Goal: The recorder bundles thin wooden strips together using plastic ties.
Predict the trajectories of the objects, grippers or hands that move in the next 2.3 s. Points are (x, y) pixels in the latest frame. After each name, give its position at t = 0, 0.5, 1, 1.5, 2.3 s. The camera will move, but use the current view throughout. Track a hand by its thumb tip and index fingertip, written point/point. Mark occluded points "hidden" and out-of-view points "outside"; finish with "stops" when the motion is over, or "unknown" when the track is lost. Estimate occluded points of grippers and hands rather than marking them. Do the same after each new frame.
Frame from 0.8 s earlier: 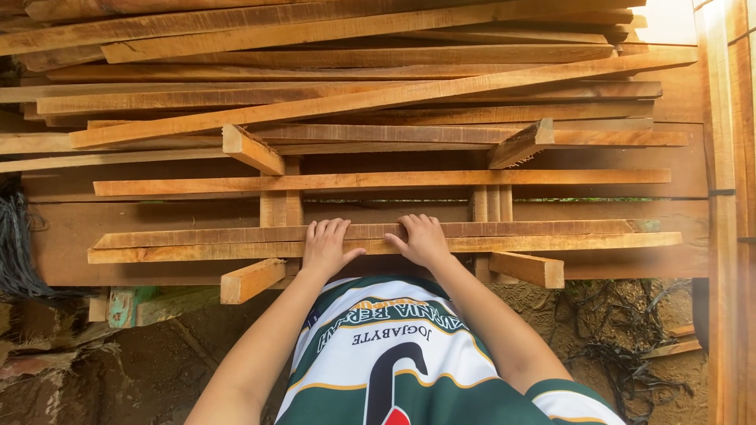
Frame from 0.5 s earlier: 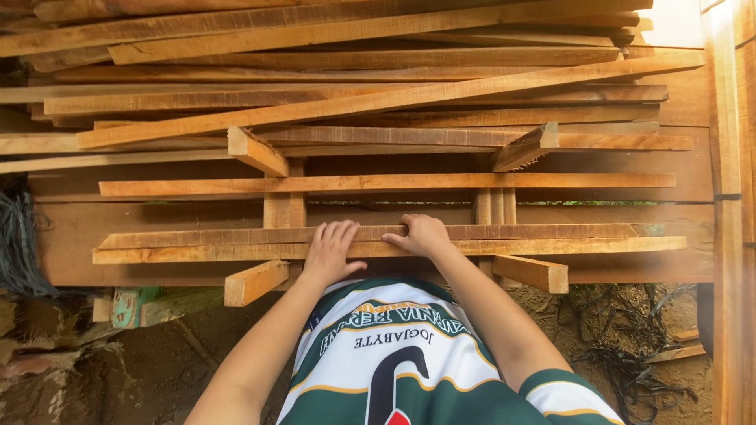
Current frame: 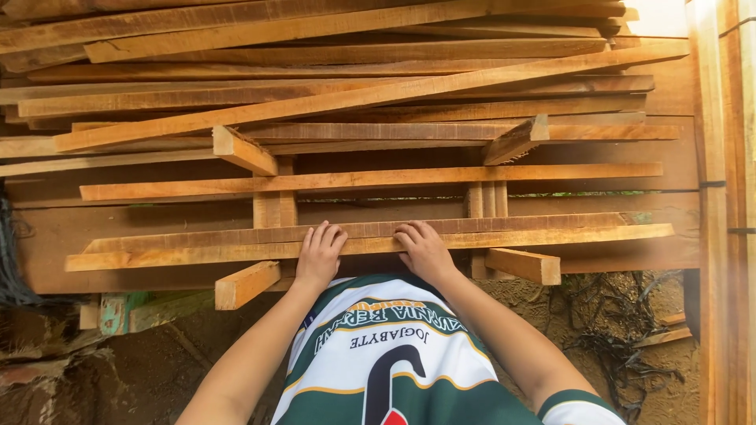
pale yellow wooden strip: (371, 246) (374, 211) (371, 202) (374, 203) (386, 214)
brown wooden strip with green tip: (370, 230) (370, 230) (376, 232) (380, 250) (384, 252)
left hand: (335, 258)/(344, 235) (342, 223)/(349, 202) (360, 250)/(356, 229) (353, 259)/(351, 243) (349, 264)/(348, 240)
right hand: (401, 256)/(396, 235) (406, 225)/(402, 207) (395, 217)/(396, 206) (402, 253)/(409, 242) (403, 225)/(402, 206)

